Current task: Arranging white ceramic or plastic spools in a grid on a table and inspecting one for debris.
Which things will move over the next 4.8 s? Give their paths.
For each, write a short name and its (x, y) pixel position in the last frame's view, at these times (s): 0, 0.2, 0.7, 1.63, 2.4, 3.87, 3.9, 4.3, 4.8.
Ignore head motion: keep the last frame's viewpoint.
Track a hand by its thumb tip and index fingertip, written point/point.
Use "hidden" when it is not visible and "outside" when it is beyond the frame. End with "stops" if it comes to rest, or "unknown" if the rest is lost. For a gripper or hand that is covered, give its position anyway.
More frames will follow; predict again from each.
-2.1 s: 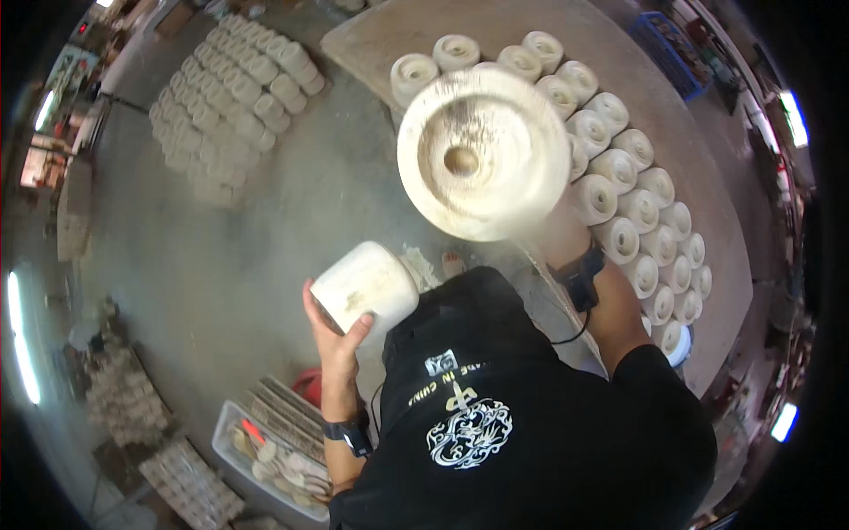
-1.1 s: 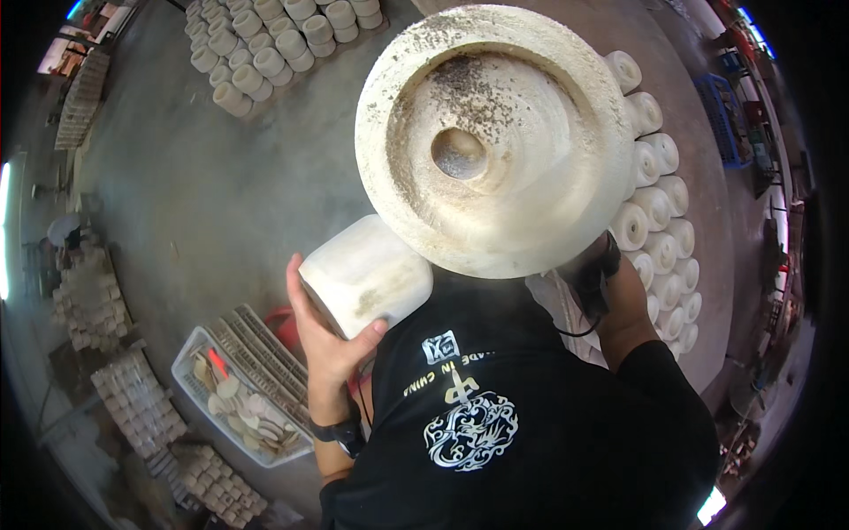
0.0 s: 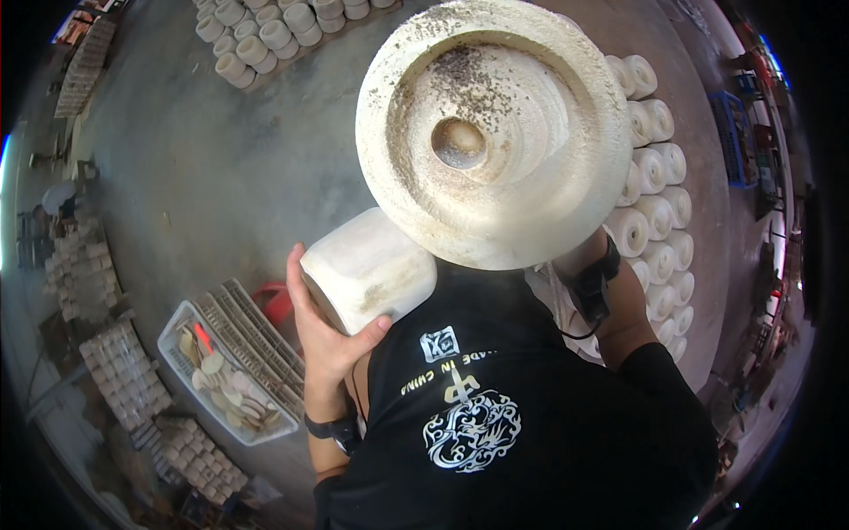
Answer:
white spool with dark specks: (492, 134) (492, 136) (491, 144) (482, 159) (484, 167) (430, 271) (430, 271) (435, 268) (436, 261)
white spool with stained side: (368, 270) (370, 272) (371, 276) (372, 282) (371, 283) (382, 159) (381, 159) (386, 155) (394, 155)
right hand: (576, 103)/(500, 78) (582, 107)/(502, 83) (581, 111)/(502, 89) (575, 126)/(486, 111) (585, 132)/(496, 111) (449, 216)/(417, 238) (452, 216)/(420, 241) (459, 255)/(459, 247) (410, 276)/(422, 260)

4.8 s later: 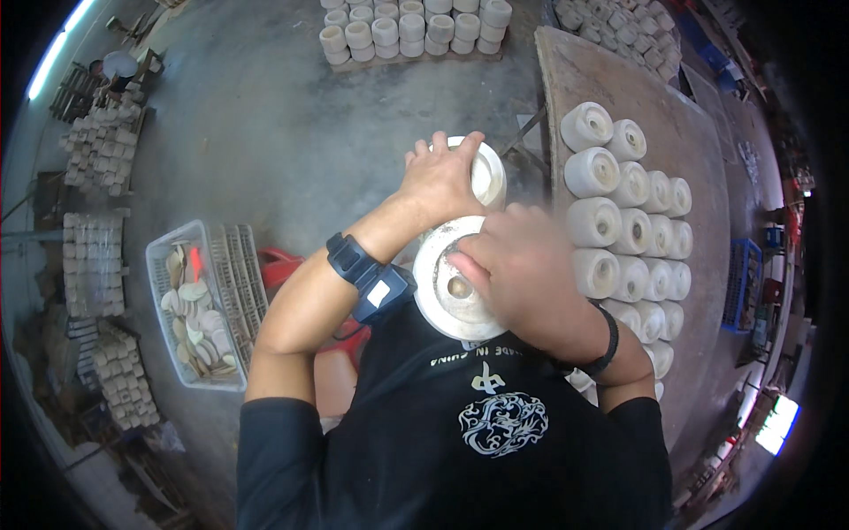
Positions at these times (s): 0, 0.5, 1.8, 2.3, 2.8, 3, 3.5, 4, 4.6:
white spool with dark specks: (467, 278) (467, 286) (440, 302) (442, 304) (453, 300) (455, 295) (466, 280) (463, 281) (467, 291)
left hand: (490, 215)/(472, 139) (492, 217)/(473, 138) (467, 218)/(459, 126) (466, 214)/(456, 123) (471, 212)/(454, 123) (472, 208)/(452, 126) (475, 216)/(459, 137) (485, 211)/(459, 136) (489, 213)/(465, 132)
right hand: (464, 268)/(480, 260) (486, 259)/(492, 253) (582, 152)/(538, 147) (568, 151)/(545, 150) (563, 158)/(538, 155) (552, 163)/(530, 161) (543, 180)/(539, 165) (530, 278)/(495, 248) (534, 304)/(500, 273)

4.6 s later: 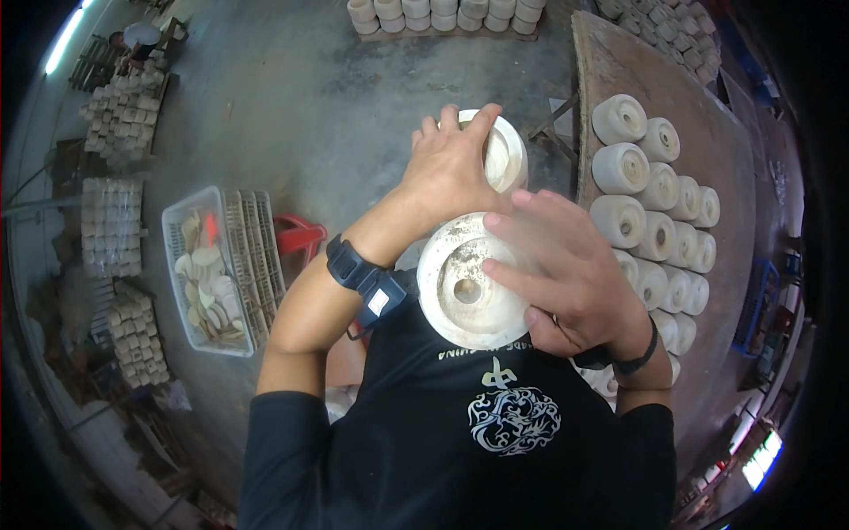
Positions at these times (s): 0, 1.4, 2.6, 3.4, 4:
white spool with dark specks: (478, 280) (530, 184) (572, 127) (561, 102) (575, 218)
white spool with stained side: (490, 154) (398, 100) (359, 261) (360, 249) (383, 191)
left hand: (508, 200)/(489, 112) (432, 138)/(375, 77) (369, 259)/(325, 238) (370, 249)/(333, 224) (389, 199)/(365, 157)
right hand: (542, 306)/(510, 269) (574, 244)/(606, 117) (517, 203)/(628, 85) (505, 206)/(581, 89) (542, 222)/(588, 220)

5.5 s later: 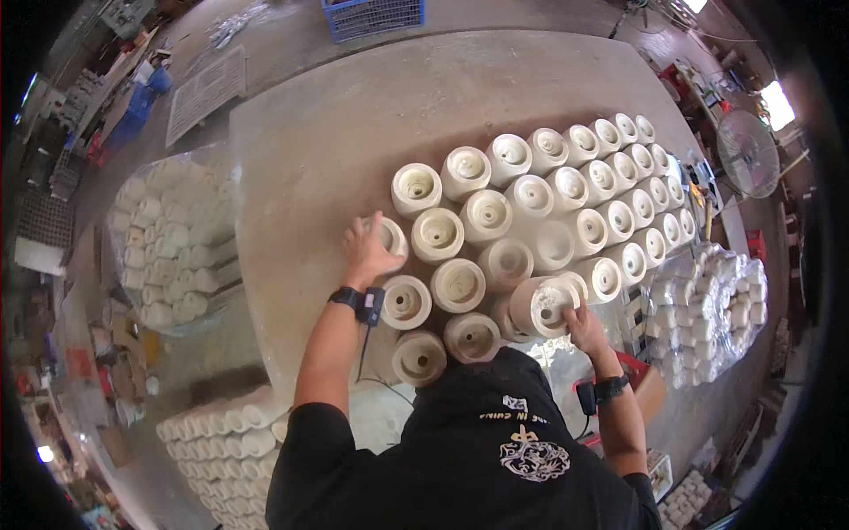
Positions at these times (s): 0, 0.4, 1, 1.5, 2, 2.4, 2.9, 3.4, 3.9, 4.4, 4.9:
white spool with dark specks: (541, 306) (529, 305) (430, 261) (362, 197) (372, 206) stops
left hand: (400, 260)/(378, 212) (408, 257)/(378, 219) (422, 275)/(397, 240) (350, 204)/(348, 197) (334, 205)/(335, 199) (466, 310)/(468, 319) (613, 352)/(601, 369) (672, 329)/(663, 336) (669, 290)/(664, 295) (660, 284)/(657, 293) (672, 291)/(669, 300)
right hand: (562, 315)/(567, 309) (556, 309)/(560, 308) (466, 291)/(472, 260) (562, 359)/(570, 354) (556, 401)/(557, 402) (565, 386)/(566, 383) (583, 392)/(582, 386) (628, 386)/(626, 388) (693, 341)/(693, 343) (695, 344)/(698, 349) (682, 354)/(691, 355)

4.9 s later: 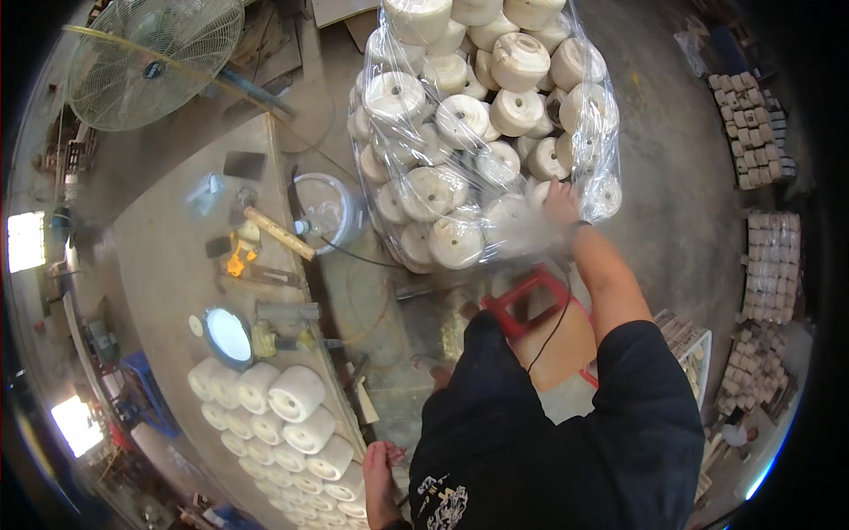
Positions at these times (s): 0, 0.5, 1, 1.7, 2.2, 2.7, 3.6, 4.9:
white spool: (544, 200) (522, 169) (419, 379) (397, 423) (364, 439) (213, 459) (191, 370) (189, 376)
white spool: hidden hidden hidden (553, 198) (511, 165) (517, 166) (421, 380) (176, 441)
left hand: (378, 443)/(389, 445) (398, 396)/(398, 389) (383, 404)/(391, 372) (380, 434)/(380, 420) (371, 446)/(333, 450) (224, 453)/(200, 471) (199, 354)/(181, 364) (208, 420)/(178, 423)
right hand: (544, 213)/(558, 177) (532, 206)/(553, 138) (450, 307)/(424, 283) (520, 207)/(521, 201) (515, 148)/(523, 153) (570, 142)/(542, 140) (484, 367)/(469, 340) (326, 387)/(315, 343)

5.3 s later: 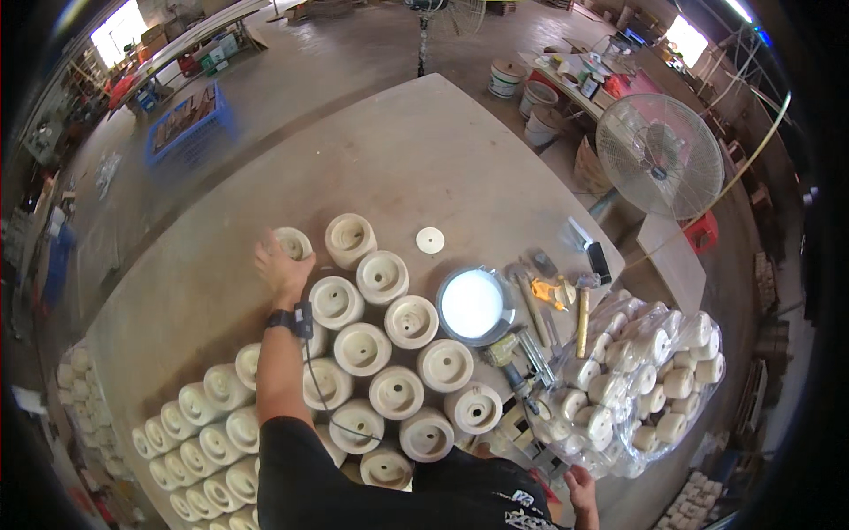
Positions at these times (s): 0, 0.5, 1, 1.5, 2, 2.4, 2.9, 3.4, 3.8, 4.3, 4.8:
white spool: (289, 248) (306, 258) (309, 248) (320, 262) stops
white spool: (643, 378) (643, 378) (643, 378) (643, 378) (643, 378) (643, 378) (639, 375) (667, 405) (606, 461) (498, 489) (472, 505)
left hand: (312, 256)/(271, 230) (325, 265)/(286, 242) (314, 255)/(286, 235) (370, 339)/(368, 326) (478, 477)/(475, 462) (453, 523)/(438, 516) outside (487, 512)/(475, 502) (560, 479)/(536, 452) (481, 491)/(458, 483) (453, 508)/(433, 503)
right hand: (565, 474)/(570, 466) (559, 490)/(560, 486) (533, 480)/(533, 480) (556, 475)/(556, 477) (617, 421)/(622, 417) (615, 381)/(633, 374) (615, 379)/(638, 371) (645, 413)/(659, 408) (588, 478)/(587, 437) (612, 426)/(611, 423) (603, 426)/(603, 419)

